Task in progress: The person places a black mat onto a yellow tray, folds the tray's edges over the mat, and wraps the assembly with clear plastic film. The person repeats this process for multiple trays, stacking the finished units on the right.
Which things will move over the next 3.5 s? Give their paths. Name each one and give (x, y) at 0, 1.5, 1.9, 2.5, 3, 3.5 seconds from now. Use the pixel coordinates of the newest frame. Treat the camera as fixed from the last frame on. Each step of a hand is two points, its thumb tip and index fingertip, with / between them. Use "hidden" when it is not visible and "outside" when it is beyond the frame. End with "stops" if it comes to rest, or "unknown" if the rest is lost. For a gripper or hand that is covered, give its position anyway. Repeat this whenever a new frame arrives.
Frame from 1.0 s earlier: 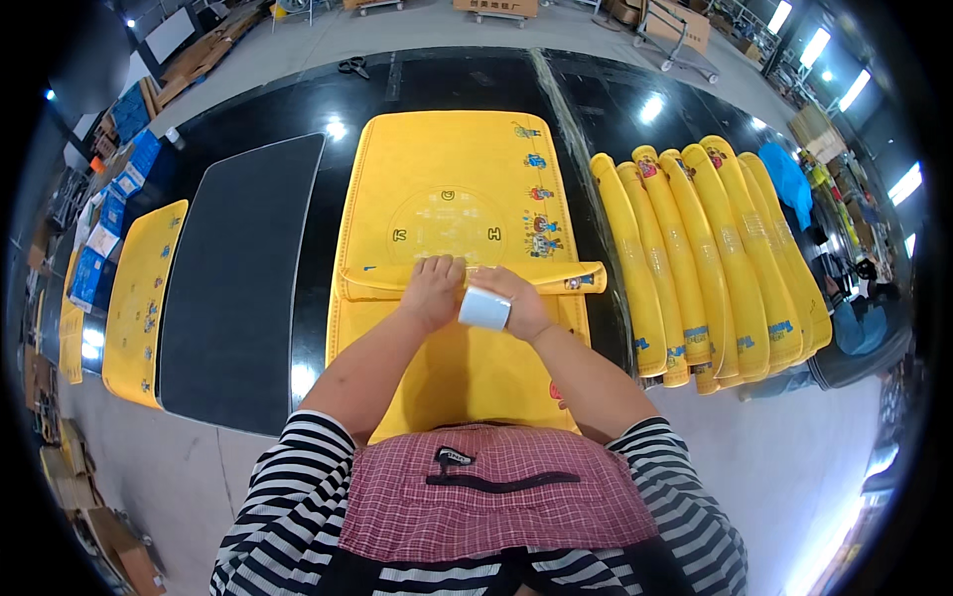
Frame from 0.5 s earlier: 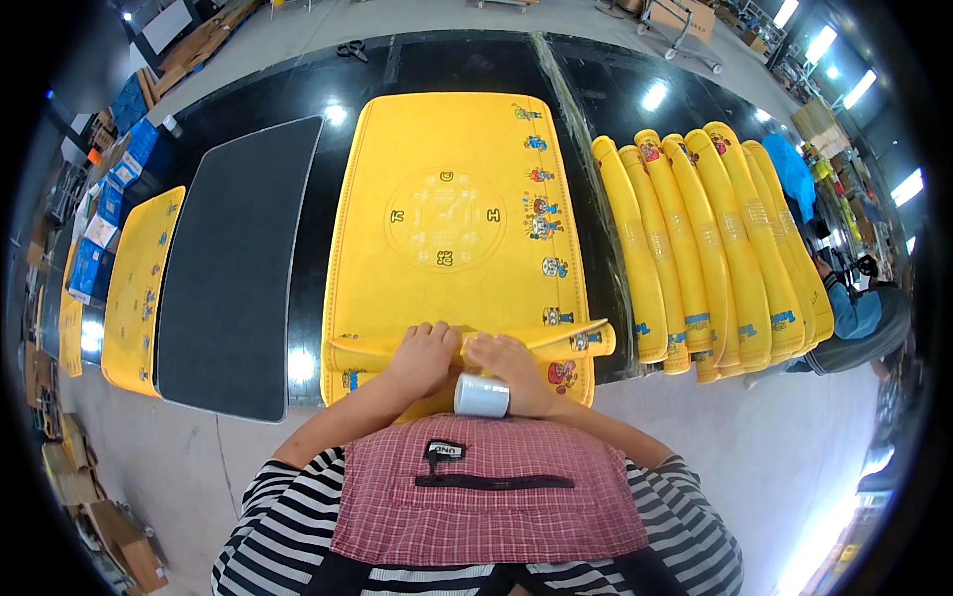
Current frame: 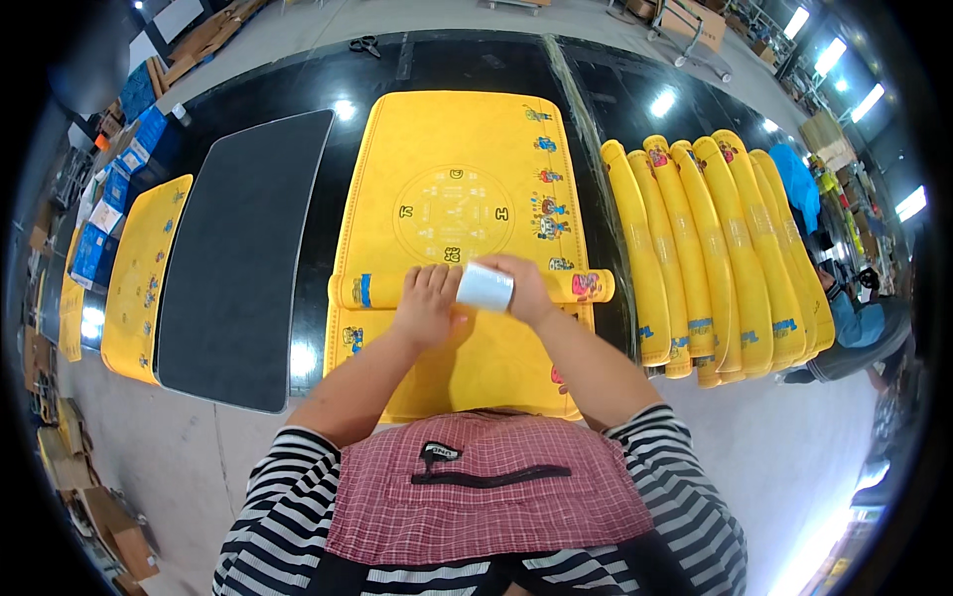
rolled yellow cartoon mat: (471, 288) (674, 254) (806, 256) (781, 214) (781, 214) hidden
roll of clear plastic film: (485, 288) (619, 335) (617, 343) (617, 343) (617, 343) hidden
left hand: (458, 314)/(456, 272) (704, 261)/(694, 248) (779, 319)/(781, 275) (423, 397)/(412, 370) (442, 388)/(429, 354) (361, 369)/(352, 350)
right hand: (488, 270)/(475, 258) (648, 331)/(642, 332) (804, 336)/(813, 309) (777, 323)/(793, 302) (530, 385)/(523, 361) (476, 374)/(474, 348)

